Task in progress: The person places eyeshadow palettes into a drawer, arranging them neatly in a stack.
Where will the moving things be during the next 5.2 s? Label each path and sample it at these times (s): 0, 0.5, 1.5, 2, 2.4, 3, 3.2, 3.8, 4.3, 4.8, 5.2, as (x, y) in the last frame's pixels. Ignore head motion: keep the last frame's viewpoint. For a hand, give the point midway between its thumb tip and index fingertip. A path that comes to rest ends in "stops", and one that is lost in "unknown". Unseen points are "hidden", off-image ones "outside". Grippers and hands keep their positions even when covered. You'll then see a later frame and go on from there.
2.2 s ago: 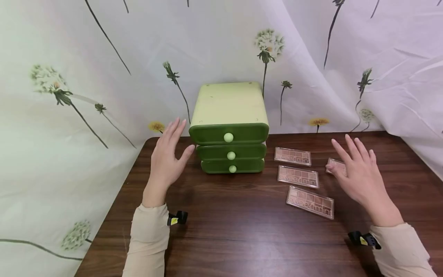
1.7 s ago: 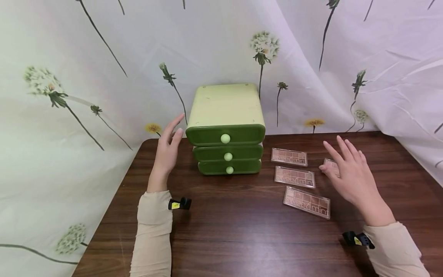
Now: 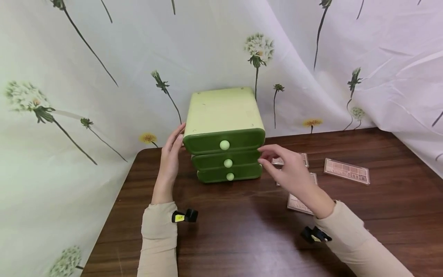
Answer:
green plastic drawer with round knob: (224, 141) (224, 141) (225, 140) (225, 142) (226, 146) (226, 156) (226, 159) (228, 172) (228, 179) stops
right hand: (250, 156) (218, 148) (214, 146) (214, 149) (215, 155) (216, 165) (216, 169) (218, 181) (218, 191) (217, 190) (222, 191)

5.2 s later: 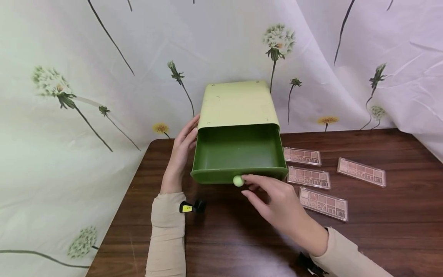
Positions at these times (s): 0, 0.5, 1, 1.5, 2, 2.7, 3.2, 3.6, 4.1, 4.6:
eyeshadow palette in clear case: (323, 204) (323, 204) (323, 204) (323, 204) (321, 203) (326, 193) (328, 174) (325, 161) (295, 147) (253, 142)
right hand: (235, 185) (278, 196) (303, 197) (312, 201) (309, 204) (316, 193) (320, 175) (316, 163) (288, 150) (244, 147)

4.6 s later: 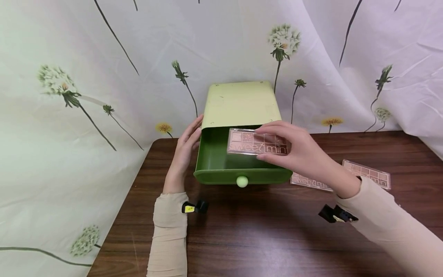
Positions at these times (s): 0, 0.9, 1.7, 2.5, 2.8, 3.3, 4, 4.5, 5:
eyeshadow palette in clear case: (258, 143) (232, 157) (232, 161) stops
right hand: (248, 147) (221, 161) (225, 155) (278, 146) (298, 152) (307, 163) (301, 179) (298, 180) (301, 177)

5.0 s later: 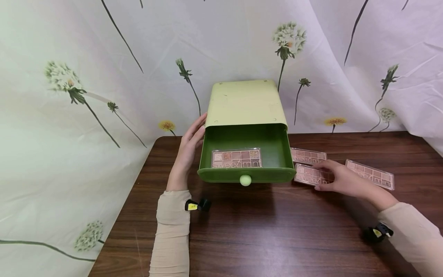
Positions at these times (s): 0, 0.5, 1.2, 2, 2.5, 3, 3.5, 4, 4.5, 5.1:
eyeshadow palette in clear case: (316, 176) (325, 168) (332, 156) (295, 144) (265, 145) (250, 151) (244, 154) (240, 157) stops
right hand: (304, 177) (312, 168) (323, 160) (287, 152) (254, 151) (238, 156) (232, 158) (227, 159) (246, 147) (304, 143)

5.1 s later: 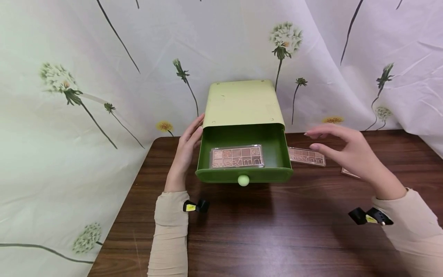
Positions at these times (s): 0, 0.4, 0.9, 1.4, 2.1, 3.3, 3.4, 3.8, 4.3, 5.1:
eyeshadow palette in clear case: (365, 173) (365, 173) (365, 173) (365, 173) (366, 173) (362, 161) (359, 160) (351, 155) (334, 149) (278, 142)
right hand: (302, 142) (328, 148) (351, 156) (358, 165) (349, 172) (349, 158) (347, 158) (340, 158) (320, 150) (265, 147)

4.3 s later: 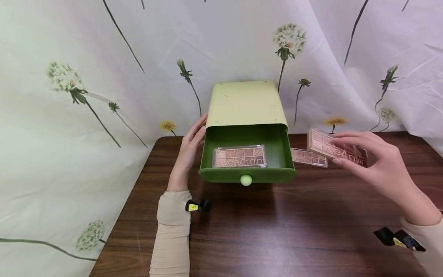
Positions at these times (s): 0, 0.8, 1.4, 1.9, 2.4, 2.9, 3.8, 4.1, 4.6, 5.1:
eyeshadow palette in clear case: (337, 149) (281, 142) (248, 147) (243, 155) stops
right hand: (323, 151) (268, 147) (234, 152) (228, 156) (225, 157) (240, 148) (299, 146) (302, 148) (300, 149) (293, 157)

